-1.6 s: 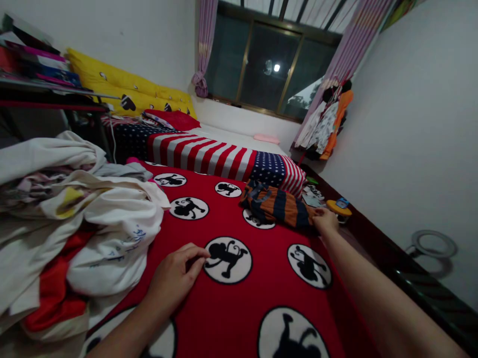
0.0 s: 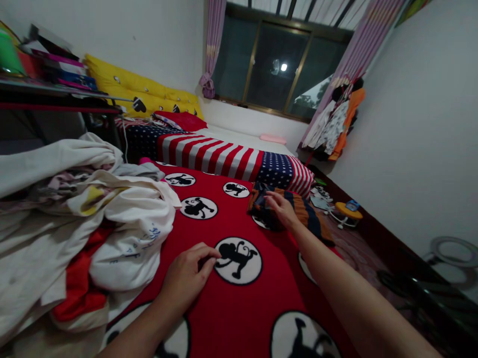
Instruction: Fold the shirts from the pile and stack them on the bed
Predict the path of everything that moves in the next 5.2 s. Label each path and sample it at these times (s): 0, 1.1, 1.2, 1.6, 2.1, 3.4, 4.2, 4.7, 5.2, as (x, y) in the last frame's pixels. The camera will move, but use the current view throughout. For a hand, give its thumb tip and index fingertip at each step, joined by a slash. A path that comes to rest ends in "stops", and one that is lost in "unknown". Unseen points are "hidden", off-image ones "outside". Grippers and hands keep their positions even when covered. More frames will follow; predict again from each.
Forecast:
orange and navy striped shirt: (293, 211) (327, 247) stops
white T-shirt: (56, 162) (56, 162) (56, 162) (48, 186) (50, 194) outside (232, 276) (240, 257) (244, 277)
left hand: (214, 257)/(222, 260) (207, 269)/(219, 263) (207, 263)/(219, 254) (14, 191)/outside (15, 188)/(66, 149) unknown
right hand: (270, 199)/(267, 194) (199, 326)/(192, 293) (199, 324)/(191, 301) (197, 327)/(188, 317) (202, 321)/(196, 302) unknown

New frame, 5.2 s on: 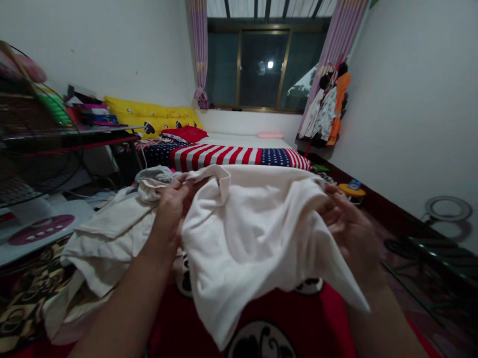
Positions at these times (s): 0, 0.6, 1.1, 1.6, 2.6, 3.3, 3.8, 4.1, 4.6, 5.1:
white T-shirt: (254, 234) (249, 239) (259, 236) (241, 257) (250, 271) (264, 241) (273, 247) (254, 243) (240, 286) (265, 256)
left hand: (201, 183)/(199, 179) (226, 219)/(222, 215) (237, 204)/(242, 209) (229, 223)/(236, 209) (198, 200)/(207, 194) (213, 202)/(215, 195) (220, 221)/(222, 222) (140, 174)/(139, 170) (176, 178)/(175, 176) (208, 198)/(210, 198)
right hand: (324, 196)/(319, 192) (275, 233)/(278, 232) (286, 219)/(287, 223) (261, 234)/(259, 219) (268, 254)/(262, 238) (327, 198)/(334, 196) (340, 198)/(350, 196) (322, 243)/(318, 236) (264, 273)/(251, 253) (312, 206)/(308, 197)

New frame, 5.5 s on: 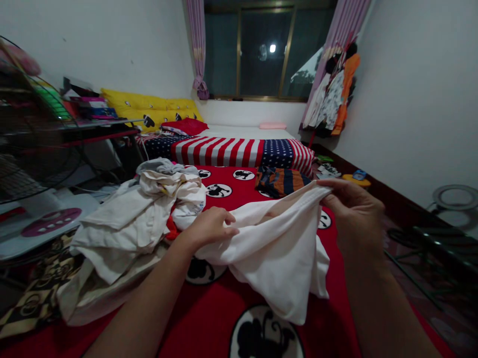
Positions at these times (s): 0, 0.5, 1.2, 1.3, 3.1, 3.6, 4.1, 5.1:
white T-shirt: (270, 247) (269, 245) (252, 235) (252, 242) (268, 173) (270, 213) (272, 245) (260, 293)
left hand: (234, 231)/(235, 228) (219, 202)/(218, 205) (183, 177)/(187, 175) (187, 179)/(190, 179) (167, 123)/(166, 121) unknown
right hand: (319, 191)/(319, 182) (316, 192)/(314, 183) (294, 200)/(292, 191) (286, 208)/(287, 198) (406, 156)/(392, 155) unknown

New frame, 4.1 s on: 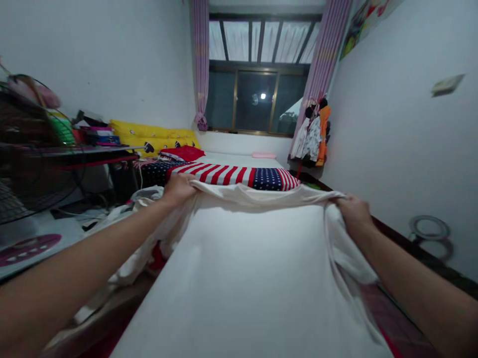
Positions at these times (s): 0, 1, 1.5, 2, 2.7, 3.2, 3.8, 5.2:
white T-shirt: (254, 273) (241, 330) (247, 322) (254, 314) (257, 306) (251, 294) (252, 286) (252, 289)
right hand: (320, 201)/(320, 202) outside unknown

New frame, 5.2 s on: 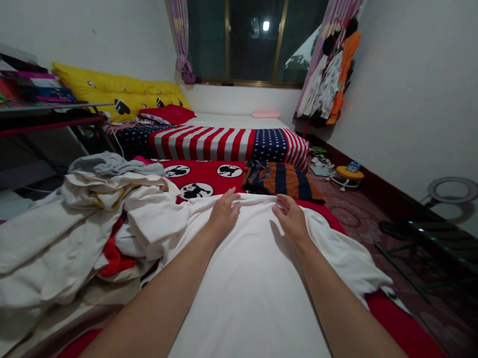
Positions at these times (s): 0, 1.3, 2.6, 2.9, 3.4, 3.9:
white T-shirt: (252, 273) (262, 274) (252, 284) stops
left hand: (238, 204)/(242, 197) (253, 222)/(252, 207) (247, 215)/(247, 199) (248, 217)/(248, 202) (249, 227)/(249, 209) (223, 332)/(232, 282)
right hand: (273, 206)/(275, 194) (303, 202)/(303, 195) (257, 221)/(256, 206) (255, 224)/(255, 209) (255, 229)/(258, 211) (245, 277)/(240, 269)

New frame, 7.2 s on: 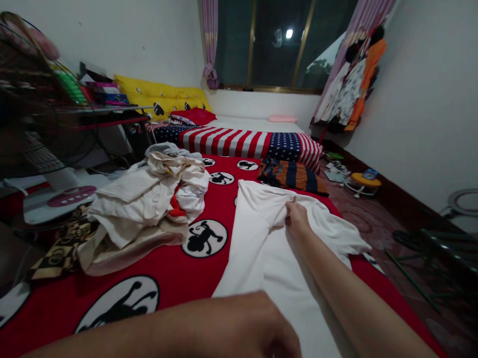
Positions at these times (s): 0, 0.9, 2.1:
white T-shirt: (280, 259) (283, 244) (278, 290)
left hand: outside (272, 223)/(269, 208) (267, 220)/(265, 205)
right hand: (285, 204)/(287, 205) (264, 183)/(263, 184) (265, 239)/(258, 235)

